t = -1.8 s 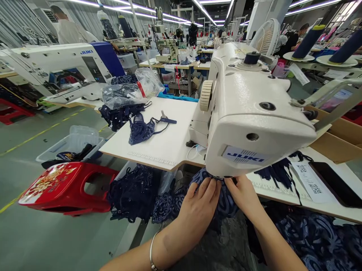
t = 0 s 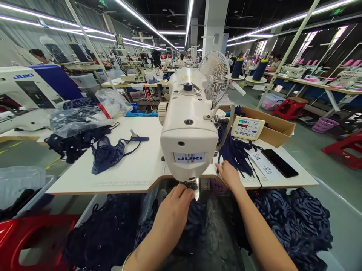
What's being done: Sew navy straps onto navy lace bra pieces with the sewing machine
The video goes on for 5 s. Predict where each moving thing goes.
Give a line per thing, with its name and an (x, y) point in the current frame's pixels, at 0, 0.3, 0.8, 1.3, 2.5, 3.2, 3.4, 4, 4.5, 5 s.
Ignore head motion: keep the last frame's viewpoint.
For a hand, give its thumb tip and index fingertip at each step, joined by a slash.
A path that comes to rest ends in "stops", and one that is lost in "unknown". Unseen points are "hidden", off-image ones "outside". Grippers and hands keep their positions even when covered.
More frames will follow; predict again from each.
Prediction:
navy lace bra piece: (192, 218) (194, 216) (187, 207) (187, 216) (187, 217) (187, 215) (189, 216) (192, 213) stops
navy strap: (219, 160) (221, 159) (222, 186) (208, 178) (205, 180) (207, 177) hidden hidden hidden hidden
left hand: (191, 195)/(194, 199) (193, 195)/(193, 193) (194, 203)/(199, 196) (185, 203)/(193, 197) (187, 205)/(196, 198) (191, 206)/(197, 197) (194, 204)/(195, 192) (194, 202)/(194, 189) stops
right hand: (219, 165)/(221, 167) (219, 165)/(219, 165) (227, 177)/(223, 176) (200, 183)/(199, 181) (197, 184)/(196, 180) (197, 176)/(196, 172) (193, 173)/(191, 169) (192, 172)/(188, 168) (192, 172)/(189, 168) (191, 172)/(188, 173)

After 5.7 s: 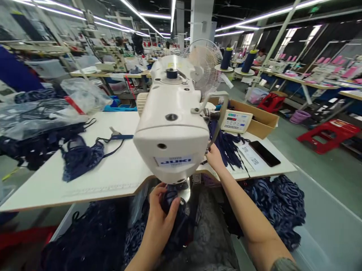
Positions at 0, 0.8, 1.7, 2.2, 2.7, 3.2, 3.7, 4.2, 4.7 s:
navy lace bra piece: (178, 217) (181, 265) (184, 264) (190, 260) (186, 259) (187, 257) (187, 255) (187, 256) (187, 259)
navy strap: hidden hidden (204, 212) (196, 219) (197, 213) (196, 216) (196, 217) (194, 217) (195, 220)
left hand: (174, 197)/(167, 190) (190, 225)/(194, 227) (192, 225)/(188, 217) (191, 222)/(194, 221) (187, 222)/(195, 221) (187, 228)/(197, 222) (188, 232)/(195, 226) (188, 232)/(194, 227) (190, 233)/(195, 230)
right hand: (202, 148)/(199, 147) (235, 192)/(236, 191) (211, 212)/(208, 209) (195, 211)/(198, 219) (206, 199)/(201, 201) (200, 221)/(197, 220) (199, 222)/(203, 226) (200, 222)/(202, 223) (199, 224)/(206, 229)

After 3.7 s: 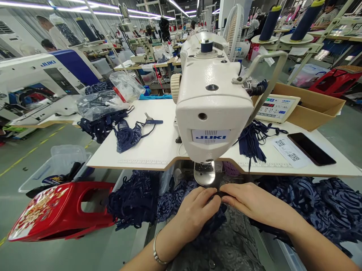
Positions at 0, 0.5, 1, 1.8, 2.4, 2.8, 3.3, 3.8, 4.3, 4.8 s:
navy lace bra piece: (212, 221) (212, 222) (211, 224) (210, 220) (202, 198) (208, 192) (206, 193) (199, 194) stops
navy strap: (221, 194) (219, 194) (220, 196) (234, 182) (211, 185) hidden hidden hidden hidden hidden
navy strap: hidden hidden hidden hidden hidden (238, 140) (246, 143) (222, 163) stops
left hand: (213, 204)/(219, 201) (213, 204)/(218, 201) (214, 206)/(219, 204) (213, 193)/(210, 189) (201, 174)/(203, 172) (211, 182)/(212, 176) (205, 184)/(213, 179) (198, 183)/(206, 179) (201, 184)/(210, 179) (202, 184)/(211, 179)
right hand: (223, 199)/(227, 204) (224, 199)/(226, 201) (224, 201)/(230, 207) (243, 181)/(240, 180) (207, 188)/(216, 198) (234, 139)/(236, 145) (250, 133)/(248, 140) (212, 169)/(210, 161) (211, 165)/(209, 158) (212, 165)/(209, 160)

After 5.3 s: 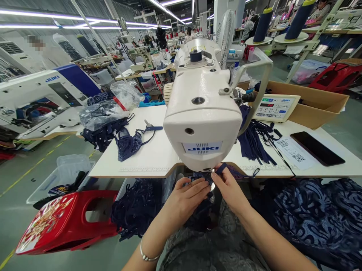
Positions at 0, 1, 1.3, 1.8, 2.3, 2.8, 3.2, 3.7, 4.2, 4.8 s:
navy lace bra piece: (201, 206) (210, 201) (212, 199) (210, 203) (210, 204) (212, 200) (213, 199) (210, 198) (211, 205) (211, 224)
navy strap: (221, 169) (236, 166) (236, 164) (236, 164) (235, 163) (235, 164) (236, 164) (235, 162) (217, 186) (217, 204)
left hand: (202, 194)/(212, 189) (211, 189)/(210, 177) (211, 189)/(210, 177) (211, 190)/(208, 178) (211, 193)/(210, 180) (211, 190)/(211, 177) (212, 189)/(211, 176) (207, 187)/(208, 177) (205, 188)/(211, 177) (205, 206)/(205, 207)
right hand: (213, 172)/(210, 167) (207, 161)/(203, 156) (206, 160)/(203, 154) (207, 163)/(205, 163) (205, 162)/(201, 159) (208, 161)/(203, 158) (209, 161)/(205, 161) (207, 159)/(201, 156) (214, 187)/(219, 192) (215, 200)/(212, 205)

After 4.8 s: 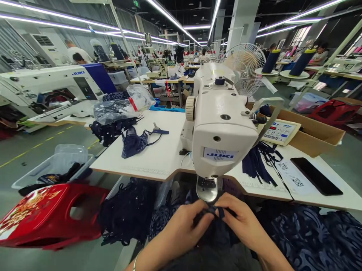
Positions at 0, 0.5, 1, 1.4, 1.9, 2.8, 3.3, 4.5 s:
navy lace bra piece: (212, 232) (206, 200) (206, 202) (218, 208) (218, 205) (219, 202) (222, 199) (190, 207)
navy strap: (218, 212) (218, 193) (216, 190) hidden hidden hidden hidden (214, 185)
left hand: (207, 213)/(206, 214) (205, 211)/(206, 220) (215, 221)/(212, 218) (212, 203)/(217, 192) (212, 198)/(213, 186) (212, 197)/(212, 185) (211, 199)/(212, 187) (196, 203)/(209, 193)
right hand: (217, 208)/(214, 213) (214, 191)/(213, 198) (212, 190)/(213, 191) (217, 177)/(218, 176) (218, 174)/(217, 174) (221, 180)/(222, 183) (250, 193)/(250, 193) (215, 184)/(215, 181)

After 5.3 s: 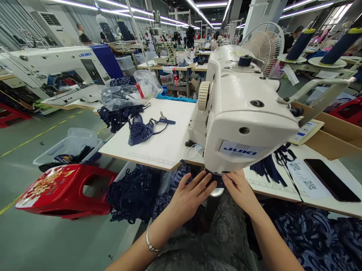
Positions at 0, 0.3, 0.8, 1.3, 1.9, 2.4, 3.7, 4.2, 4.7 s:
navy lace bra piece: (189, 192) (186, 192) (184, 191) (183, 191) (181, 190) (183, 190) (216, 210) (250, 211) (209, 212)
navy strap: (218, 181) (218, 180) (218, 180) (217, 180) (216, 180) (218, 180) hidden (165, 186) hidden
left hand: (196, 191)/(215, 184) (198, 192)/(216, 184) (199, 192)/(216, 183) (201, 193)/(216, 184) (196, 191)/(213, 183) (203, 193)/(217, 182) (156, 200)/(150, 210) (127, 186)/(126, 185) (189, 181)/(191, 187)
right hand: (223, 175)/(215, 175) (223, 175)/(215, 174) (224, 176)/(217, 172) (224, 176)/(218, 177) (224, 177)/(222, 182) (225, 175)/(225, 173) unknown

